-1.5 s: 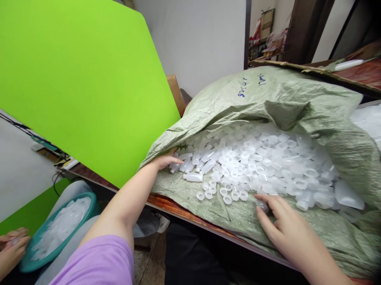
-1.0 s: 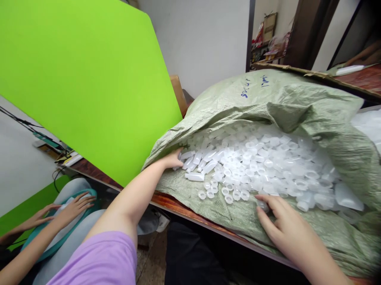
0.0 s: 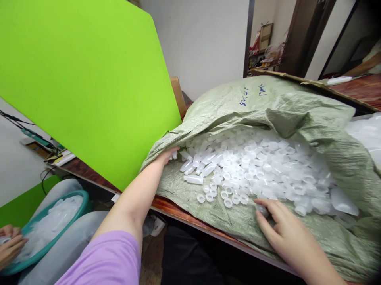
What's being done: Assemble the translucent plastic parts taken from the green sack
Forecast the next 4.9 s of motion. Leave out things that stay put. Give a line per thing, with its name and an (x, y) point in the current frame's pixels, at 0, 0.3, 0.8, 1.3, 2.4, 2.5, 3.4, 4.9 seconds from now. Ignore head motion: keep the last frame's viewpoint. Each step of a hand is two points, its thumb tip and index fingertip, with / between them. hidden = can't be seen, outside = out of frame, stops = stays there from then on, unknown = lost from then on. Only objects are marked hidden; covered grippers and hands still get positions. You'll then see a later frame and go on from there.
bunch of small translucent bottles: hidden (185, 157) (183, 159) hidden outside outside outside (252, 279)
small translucent cap: (260, 208) (261, 209) (260, 209) (261, 209) outside outside outside (261, 271)
right hand: (258, 213)/(255, 205) (257, 213)/(255, 205) (258, 214)/(255, 205) (259, 214)/(255, 205) outside outside outside (265, 264)/outside

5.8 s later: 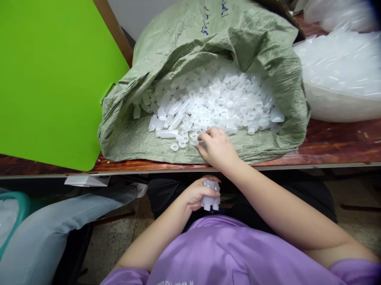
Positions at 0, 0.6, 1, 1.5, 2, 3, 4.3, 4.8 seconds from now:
bunch of small translucent bottles: (211, 196) (205, 188) (207, 187) (209, 190) (208, 189) (207, 189) (207, 185) (211, 190)
small translucent cap: hidden (203, 153) (222, 187) (218, 187) (221, 188) (214, 186) hidden hidden
left hand: (220, 197)/(219, 183) (207, 178)/(208, 176) (206, 177)/(207, 177) (208, 177)/(208, 179) (208, 177)/(207, 178) (208, 178)/(206, 177) (207, 178)/(208, 176) (214, 179)/(215, 184)
right hand: (198, 146)/(199, 139) (205, 160)/(198, 150) (223, 191)/(218, 186) (225, 194)/(219, 189) (221, 190)/(219, 184) (216, 186)/(217, 194) (228, 189)/(220, 177) (229, 196)/(220, 193)

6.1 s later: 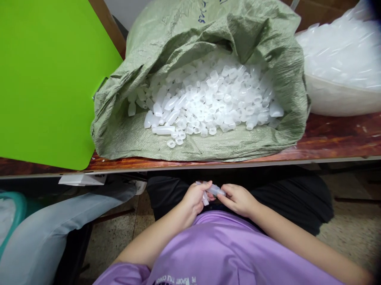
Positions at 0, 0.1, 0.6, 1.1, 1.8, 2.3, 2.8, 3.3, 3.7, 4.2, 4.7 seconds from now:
bunch of small translucent bottles: (209, 193) (208, 194) (202, 186) (206, 185) (215, 183) (208, 180) (212, 188) (212, 185) (212, 186) (213, 181) hidden
small translucent cap: hidden hidden hidden hidden hidden (223, 183) (220, 190) (222, 186) (220, 188) (219, 181) hidden
left hand: (212, 182)/(211, 186) (212, 183)/(211, 187) (197, 173)/(200, 175) (201, 172)/(205, 180) (212, 179)/(212, 178) (206, 171)/(207, 181) (212, 175)/(210, 187) (210, 174)/(211, 187) (210, 175)/(210, 190) (210, 172)/(213, 181) (208, 190)/(213, 185)
right hand: (217, 195)/(223, 200) (216, 194)/(220, 201) (226, 184)/(224, 187) (199, 138)/(205, 130) (198, 141)/(202, 134) (225, 188)/(218, 181) (230, 197)/(219, 195) (222, 187)/(220, 185) (220, 192)/(218, 185) (221, 175)/(220, 187) (219, 153)/(215, 152)

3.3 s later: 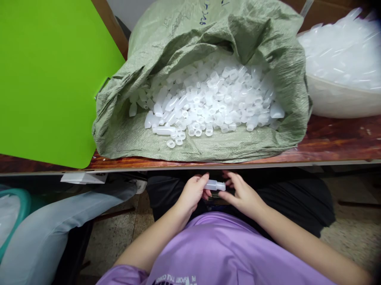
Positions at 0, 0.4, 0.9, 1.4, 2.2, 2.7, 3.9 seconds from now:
left hand: (210, 174)/(210, 188) (209, 175)/(210, 191) (210, 172)/(213, 182) (206, 191)/(212, 186) unknown
right hand: (221, 188)/(219, 186) (219, 193)/(217, 185) (220, 175)/(219, 188) (218, 153)/(215, 152) (209, 146)/(206, 140) (208, 147)/(205, 142) (210, 144)/(209, 135)

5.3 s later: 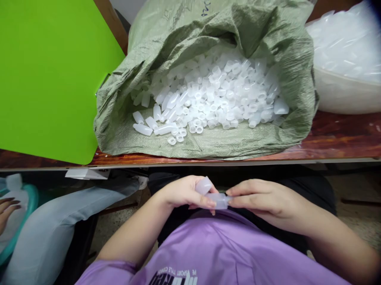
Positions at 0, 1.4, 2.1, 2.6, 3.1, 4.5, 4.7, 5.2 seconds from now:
pair of small translucent bottles: (210, 194) (208, 195) (207, 177) (209, 184) (211, 179) (212, 184) stops
small translucent cap: hidden hidden hidden (226, 126) (225, 182) (224, 185) (224, 188) (222, 184)
left hand: (217, 208)/(218, 202) (212, 202)/(211, 202) (216, 181)/(210, 176) (213, 182)/(214, 181) (207, 173)/(210, 181) (212, 175)/(212, 183) (213, 176)/(213, 183) (212, 176)/(209, 183)
right hand: (244, 211)/(226, 208) (218, 203)/(220, 205) (228, 175)/(224, 176) (221, 128)/(227, 124) (222, 190)/(215, 179) (227, 188)/(221, 186) (226, 189)/(222, 187) (220, 186)/(218, 184)

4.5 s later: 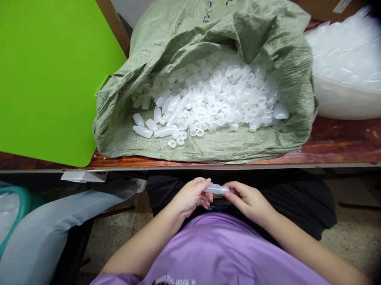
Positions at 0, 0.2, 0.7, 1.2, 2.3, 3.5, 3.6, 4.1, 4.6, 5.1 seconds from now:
small translucent cap: hidden hidden hidden hidden (234, 146) (232, 147) (233, 146) (238, 151) (225, 173) (222, 203)
bunch of small translucent bottles: hidden hidden hidden hidden hidden (150, 119) (152, 129) (141, 133) (164, 157) (215, 197)
left hand: (212, 180)/(212, 188) (214, 180)/(213, 188) (212, 181)/(209, 188) (218, 183)/(216, 180) (137, 138)/(131, 133) (145, 138)/(159, 126) (146, 139)/(158, 126) (142, 141)/(139, 128) (167, 161)/(162, 146) (219, 215)/(217, 198)
right hand: (228, 193)/(222, 190) (227, 193)/(223, 191) (221, 191)/(219, 189) (240, 154)/(236, 151) (230, 152)/(233, 144) (228, 152)/(229, 146) (230, 152)/(231, 143) (234, 157)/(234, 146) (226, 181)/(221, 169) (237, 213)/(220, 209)

